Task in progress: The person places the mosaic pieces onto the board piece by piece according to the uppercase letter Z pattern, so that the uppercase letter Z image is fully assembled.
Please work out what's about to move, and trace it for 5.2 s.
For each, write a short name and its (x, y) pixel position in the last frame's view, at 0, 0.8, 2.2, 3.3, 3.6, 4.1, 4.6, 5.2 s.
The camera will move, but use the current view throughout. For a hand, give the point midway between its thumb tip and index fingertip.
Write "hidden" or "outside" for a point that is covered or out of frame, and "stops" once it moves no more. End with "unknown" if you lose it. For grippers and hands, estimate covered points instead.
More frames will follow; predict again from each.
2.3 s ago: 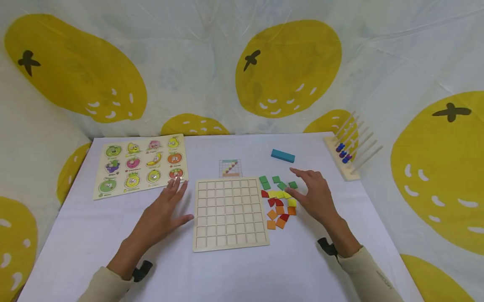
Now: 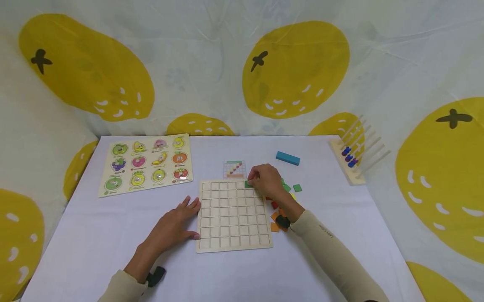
green square tile: hidden hidden (274, 181) (240, 185) stops
right hand: (253, 182) (267, 178) (278, 179) (245, 184) (245, 185) (259, 180) (275, 187) (275, 188)

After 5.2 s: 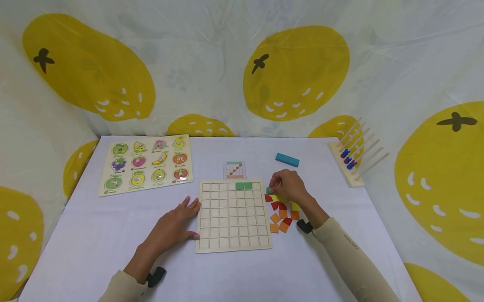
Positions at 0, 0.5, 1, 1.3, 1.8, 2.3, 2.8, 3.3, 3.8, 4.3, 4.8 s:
green square tile: (270, 190) (255, 185) (237, 184) (232, 186) stops
green square tile: (286, 191) (286, 191) (286, 191) (286, 191) (286, 191) (286, 191) (286, 191) (285, 190) (284, 189) (276, 185) (249, 182)
right hand: (275, 189) (260, 183) (241, 183) (236, 184) (236, 185) (255, 181) (284, 184) (290, 190) (288, 189) (280, 185) (253, 181)

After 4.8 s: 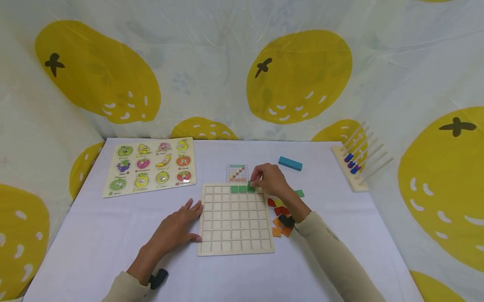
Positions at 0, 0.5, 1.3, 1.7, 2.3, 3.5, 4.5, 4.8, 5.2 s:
green square tile: (251, 185) (230, 187) (226, 190) stops
green square tile: (299, 194) (299, 194) (299, 194) (299, 194) hidden (289, 187) (230, 184) (220, 187) (217, 187)
right hand: (256, 184) (234, 187) (231, 188) (249, 185) (289, 187) (294, 188) (235, 183) (225, 186) (221, 187)

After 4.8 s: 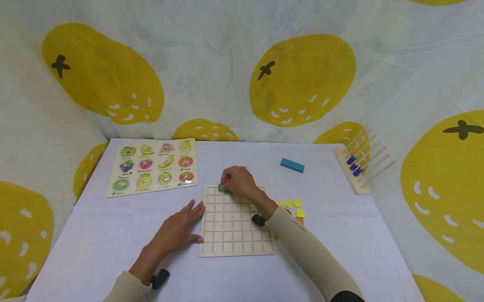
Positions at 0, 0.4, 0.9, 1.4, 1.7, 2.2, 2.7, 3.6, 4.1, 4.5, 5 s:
red quarter-circle tile: (273, 204) (273, 204) (273, 204) (273, 204) (273, 204) (273, 204) (275, 199) (277, 196) (276, 197) (262, 196) (252, 198)
right hand: (226, 187) (223, 188) (226, 189) (251, 185) (268, 192) (274, 199) (278, 195) (280, 199) (282, 197) (267, 195) (256, 197)

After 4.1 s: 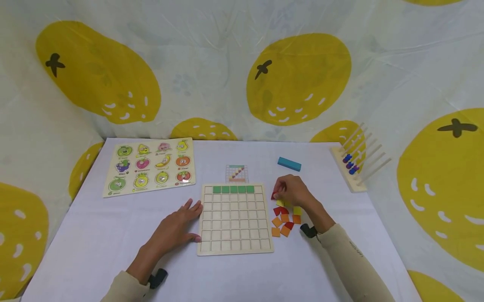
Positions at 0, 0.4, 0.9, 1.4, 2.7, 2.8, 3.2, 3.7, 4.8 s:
red quarter-circle tile: (274, 195) (260, 195) (250, 196) stops
yellow square tile: hidden hidden hidden hidden (276, 196) (277, 197) (274, 195) (252, 192) (243, 197)
right hand: (279, 195) (265, 194) (254, 196) (254, 197) (280, 196) (281, 197) (280, 194) (258, 192) (255, 195)

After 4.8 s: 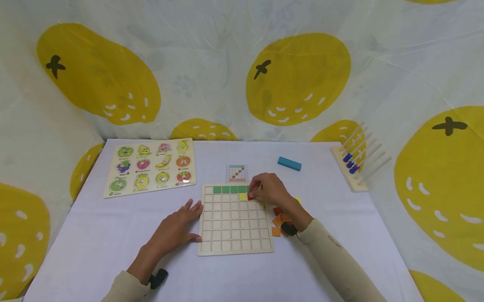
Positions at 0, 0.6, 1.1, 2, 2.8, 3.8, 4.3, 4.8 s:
red quarter-circle tile: (277, 211) (277, 211) (274, 205) (266, 200) (243, 204) stops
right hand: (255, 194) (280, 206) (278, 205) (271, 199) (247, 205) (279, 198) (293, 202) (287, 200)

